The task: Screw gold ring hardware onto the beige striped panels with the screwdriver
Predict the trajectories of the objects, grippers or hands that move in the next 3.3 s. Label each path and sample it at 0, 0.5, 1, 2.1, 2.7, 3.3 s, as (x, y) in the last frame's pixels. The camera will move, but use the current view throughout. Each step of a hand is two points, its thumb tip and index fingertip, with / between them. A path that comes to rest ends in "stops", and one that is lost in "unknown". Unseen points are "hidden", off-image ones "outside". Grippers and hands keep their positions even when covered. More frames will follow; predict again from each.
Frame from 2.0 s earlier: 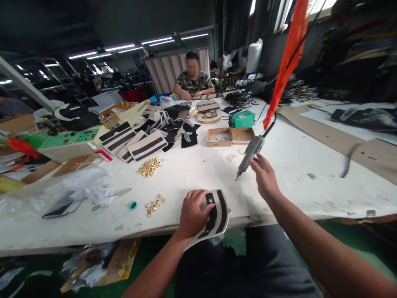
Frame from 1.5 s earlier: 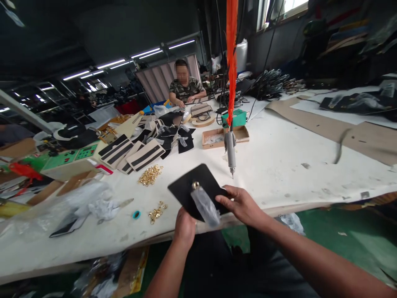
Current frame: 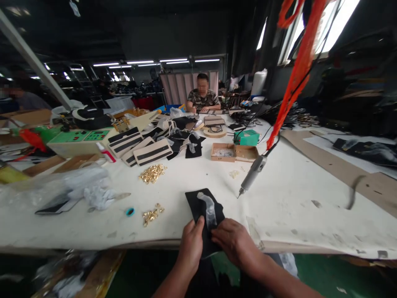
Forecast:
beige striped panel with black back: (205, 217) (206, 217) (209, 217) (221, 231) (222, 230) (226, 243)
left hand: (206, 216)/(208, 224) (208, 214)/(211, 221) (213, 221)/(213, 228) (214, 219)/(218, 214) (215, 220)/(218, 213) (219, 225)/(225, 225)
right hand: (214, 239)/(212, 240) (216, 236)/(214, 232) (217, 244)/(211, 243) (226, 212)/(227, 203) (221, 216)/(219, 215) (225, 224)/(219, 224)

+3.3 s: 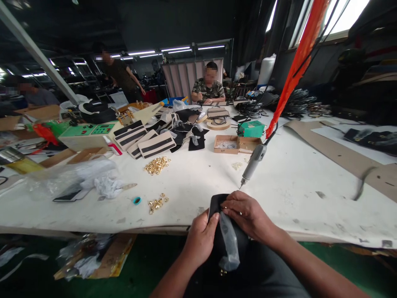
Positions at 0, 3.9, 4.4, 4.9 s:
beige striped panel with black back: (156, 145) (170, 140) (180, 140) (197, 141)
left hand: (220, 211)/(226, 212) (165, 145)/(156, 144) unknown

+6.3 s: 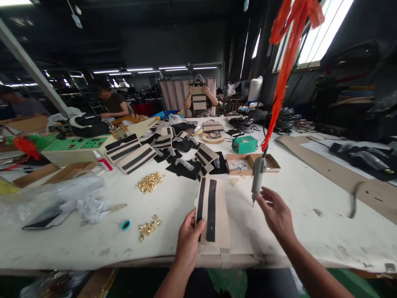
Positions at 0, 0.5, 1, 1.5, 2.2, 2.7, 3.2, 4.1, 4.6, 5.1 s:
beige striped panel with black back: (212, 211) (199, 248) outside outside (182, 270) (202, 258) (215, 255) (237, 289) (236, 270) (234, 265)
gold ring fitting: hidden hidden hidden hidden (185, 259) (207, 248) hidden hidden hidden hidden
left hand: (205, 219)/(200, 208) (191, 259)/(178, 238) (138, 290)/(143, 280) (133, 291)/(140, 275) (186, 283)/(186, 262) (208, 277)/(205, 248) (221, 283)/(202, 244) (217, 236)/(213, 222) (215, 232)/(213, 223) (215, 232)/(214, 223)
right hand: (255, 195)/(259, 189) (201, 246)/(198, 241) (157, 235)/(159, 232) (162, 228)/(163, 230) (188, 267)/(185, 267) (210, 255)/(210, 259) (214, 279)/(211, 262) (223, 232)/(220, 239) (223, 230)/(227, 234) (224, 227)/(230, 231)

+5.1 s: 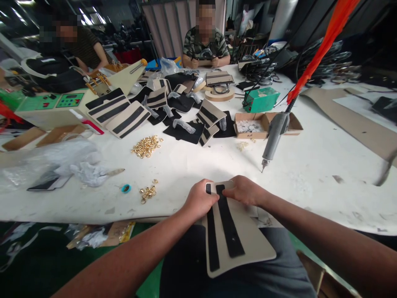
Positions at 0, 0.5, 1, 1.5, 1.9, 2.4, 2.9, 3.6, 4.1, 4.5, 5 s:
beige striped panel with black back: (234, 227) (231, 227) (221, 220) (224, 221) stops
right hand: (226, 193)/(233, 197) (225, 193)/(229, 197) (239, 161)/(239, 159) (244, 150)/(242, 149) (240, 151)/(241, 151) (241, 150)/(241, 151) (242, 159)/(240, 161) (251, 157)/(249, 158) (248, 153)/(246, 156) (245, 153)/(247, 156) (243, 163)/(245, 168)

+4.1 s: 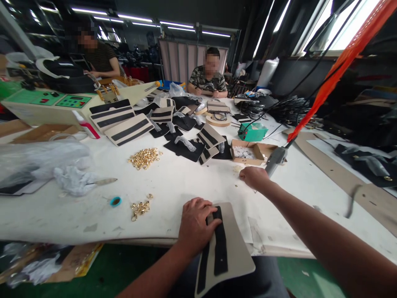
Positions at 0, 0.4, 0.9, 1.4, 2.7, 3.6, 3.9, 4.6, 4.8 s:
small gold screw: hidden hidden hidden hidden hidden (227, 202) (225, 206) (218, 215) (218, 216)
right hand: (244, 177)/(242, 179) (242, 176)/(243, 179) (240, 186)/(241, 190) (239, 186)/(242, 191) (238, 188)/(237, 189) (227, 200)/(228, 204) (221, 217)/(221, 221) (222, 216)/(221, 217) (222, 215)/(221, 216)

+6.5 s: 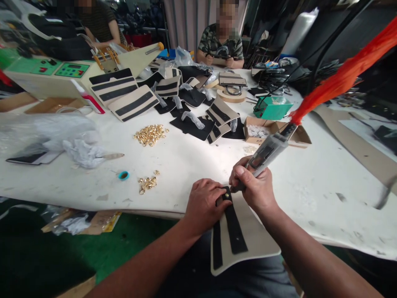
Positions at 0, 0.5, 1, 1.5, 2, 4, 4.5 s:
gray electric screwdriver: (262, 159) (257, 161) (255, 166) (256, 167) (255, 167) (299, 157) (299, 157)
beige striped panel with black back: (239, 231) (241, 232) (241, 233) (236, 233) (235, 233) (211, 196) (207, 165)
right hand: (235, 169)/(239, 176) (232, 170)/(237, 179) (227, 180)/(232, 182) (226, 182)/(232, 181) (225, 180)/(233, 182) (241, 188)/(240, 189) (242, 176)/(238, 177)

